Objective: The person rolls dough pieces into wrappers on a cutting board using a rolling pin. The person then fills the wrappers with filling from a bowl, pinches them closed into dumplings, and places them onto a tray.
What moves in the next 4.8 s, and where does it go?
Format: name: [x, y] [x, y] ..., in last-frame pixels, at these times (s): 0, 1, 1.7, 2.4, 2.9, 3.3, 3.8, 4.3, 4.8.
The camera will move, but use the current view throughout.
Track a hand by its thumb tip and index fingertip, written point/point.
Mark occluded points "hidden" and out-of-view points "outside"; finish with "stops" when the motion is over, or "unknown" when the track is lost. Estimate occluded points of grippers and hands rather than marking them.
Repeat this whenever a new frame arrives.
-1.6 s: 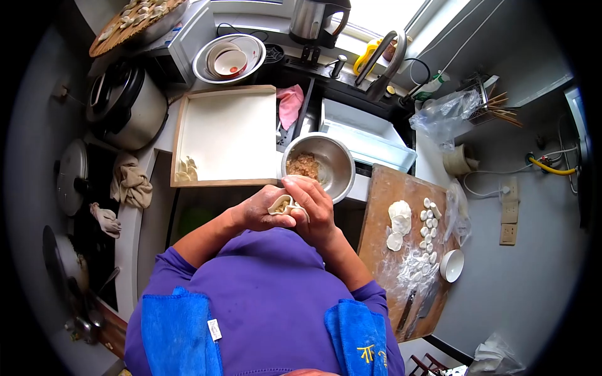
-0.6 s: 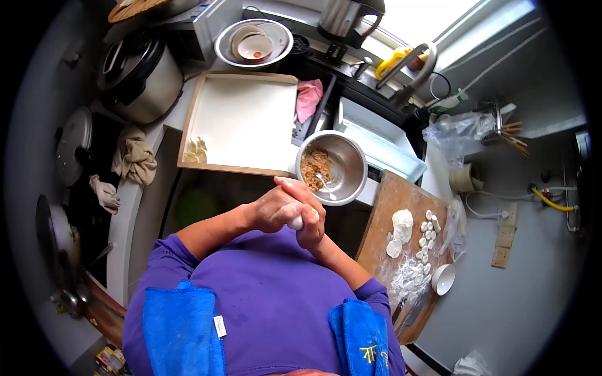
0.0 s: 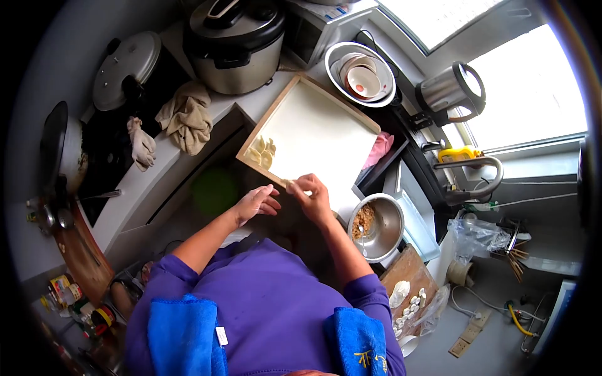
white folded dumpling: [289, 184] [271, 133] stops
round white dumpling wrapper: [387, 311] [387, 311] [381, 304] [358, 226] [350, 245] [350, 246] [348, 248] [349, 249] [372, 236]
small metal spoon: [362, 236] [362, 236] [362, 236] [363, 234] [363, 223] [354, 236] [355, 232] [361, 239] [370, 237]
left hand: [268, 185]/[278, 198] [282, 206]/[283, 211] [352, 253]/[348, 254] [354, 222]/[357, 221] [348, 239]/[350, 240] [350, 240]/[351, 241] [346, 246]/[349, 243] [347, 246]/[350, 244] [367, 224]/[374, 223]
right hand: [293, 185]/[292, 183] [355, 204]/[359, 199] [382, 306]/[382, 309] [369, 245]/[376, 244] [372, 235]/[369, 236] [363, 244]/[360, 243] [365, 238]/[363, 235] [372, 247]/[368, 246] [374, 257]/[378, 252]

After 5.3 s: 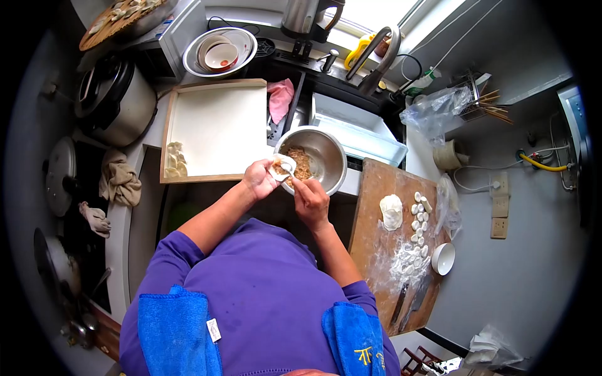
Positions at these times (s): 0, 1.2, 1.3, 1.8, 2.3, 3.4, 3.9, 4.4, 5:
round white dumpling wrapper: [281, 167] [288, 178] [289, 177] [286, 174] [273, 210] [202, 190] [185, 147] stops
small metal spoon: [289, 172] hidden hidden hidden [299, 181] stops
left hand: [272, 158]/[285, 157] [278, 170]/[291, 172] [283, 174]/[293, 174] [285, 184]/[294, 170] [282, 225]/[286, 221] [188, 176]/[211, 196] [181, 210]/[189, 213] [199, 193]/[206, 197] [275, 198]/[275, 200]
right hand: [300, 186]/[298, 178] [293, 177]/[295, 176] [294, 176]/[298, 173] [297, 182]/[297, 159] [279, 208]/[269, 188] [201, 185]/[197, 182] [185, 146]/[189, 147] [250, 147]/[254, 146] [395, 215]/[400, 210]

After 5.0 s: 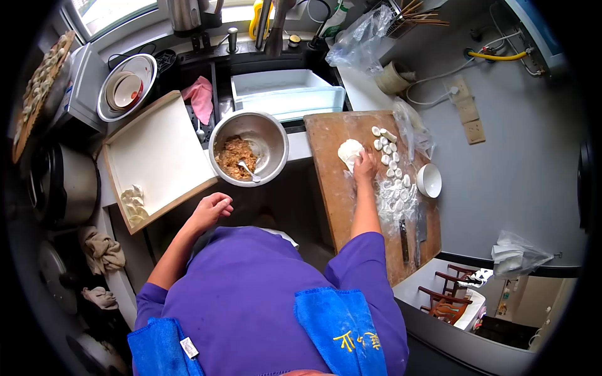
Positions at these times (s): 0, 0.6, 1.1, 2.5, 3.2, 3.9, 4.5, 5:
round white dumpling wrapper: hidden [352, 167] [354, 168] [218, 186] stops
small metal spoon: [247, 169] [247, 169] [247, 169] [227, 137] [224, 142] [221, 147] [221, 149] [220, 154]
right hand: [358, 160]/[362, 153] [358, 163]/[360, 161] [358, 166]/[364, 168] [232, 143]/[234, 146] [228, 157]/[228, 156] [228, 151]/[230, 152] [229, 154]/[230, 156] [228, 163]/[227, 163]

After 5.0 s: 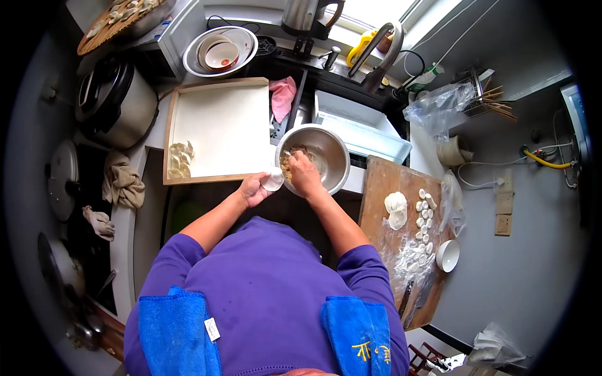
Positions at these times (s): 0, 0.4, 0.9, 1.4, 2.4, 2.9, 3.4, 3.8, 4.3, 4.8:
round white dumpling wrapper: [273, 180] [273, 180] [272, 180] [273, 181] [271, 180] [294, 168] [293, 174] [290, 171] [285, 167] [291, 170]
small metal spoon: [288, 155] [286, 163] hidden hidden [313, 183] [303, 174] [298, 177] [304, 180] [308, 178] [298, 174]
right hand: [294, 167]/[293, 167] [292, 177]/[292, 174] [301, 173]/[299, 173] [306, 179]/[300, 177] [320, 190]/[315, 184] [310, 194]/[308, 181] [314, 197]/[310, 188] [322, 200]/[318, 191] [321, 196]/[319, 188] [313, 192]/[310, 184]

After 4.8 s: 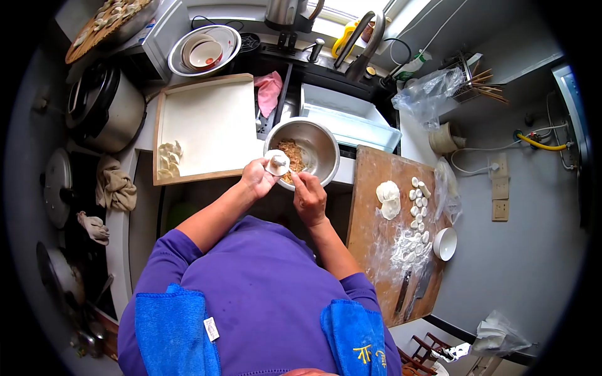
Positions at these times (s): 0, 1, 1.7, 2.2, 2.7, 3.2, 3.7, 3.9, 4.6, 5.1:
round white dumpling wrapper: [277, 163] [274, 168] [282, 169] [278, 170] [274, 214] [274, 219] [269, 205] [261, 216] [183, 162] [182, 170]
small metal spoon: [284, 166] hidden hidden hidden hidden [294, 176] stops
left hand: [267, 158]/[279, 155] [265, 159]/[280, 156] [274, 163]/[287, 164] [282, 179]/[289, 166] [277, 239]/[289, 215] [283, 228]/[278, 223] [262, 201]/[270, 214] [260, 207]/[262, 215] [176, 201]/[184, 203] [177, 208]/[182, 210]
right hand: [300, 184]/[295, 175] [280, 186]/[280, 174] [291, 167]/[293, 168] [297, 177]/[283, 154] [287, 219]/[273, 187] [278, 221]/[261, 196] [282, 197]/[255, 184] [268, 203]/[245, 184] [182, 162]/[189, 162] [180, 164]/[186, 163]

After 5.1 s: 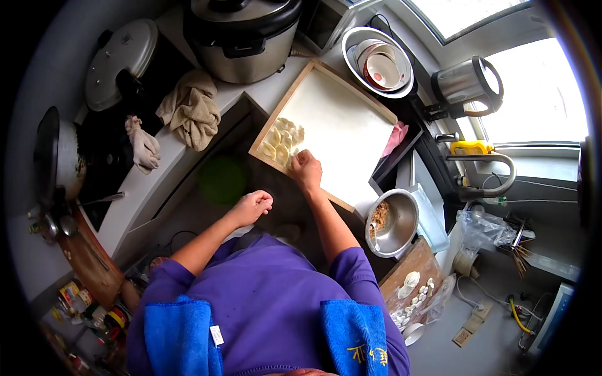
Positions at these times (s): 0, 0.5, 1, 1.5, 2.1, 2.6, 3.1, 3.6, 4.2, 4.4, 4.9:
round white dumpling wrapper: hidden hidden hidden hidden hidden [405, 290] [408, 291] [399, 311] [367, 213] [362, 221] [362, 221]
small metal spoon: [374, 237] [374, 237] [374, 237] [374, 237] [374, 237] [374, 237] [374, 237] [374, 237] [377, 230] [379, 225] [384, 209]
right hand: [295, 156]/[300, 158] [296, 149]/[303, 150] [301, 146]/[305, 150] [299, 137]/[303, 141] [381, 215]/[381, 216] [408, 293]/[414, 292] [413, 295]/[416, 296] [405, 314]/[409, 315] [376, 238]/[381, 238] [382, 235]/[379, 233] [387, 219]/[384, 221]

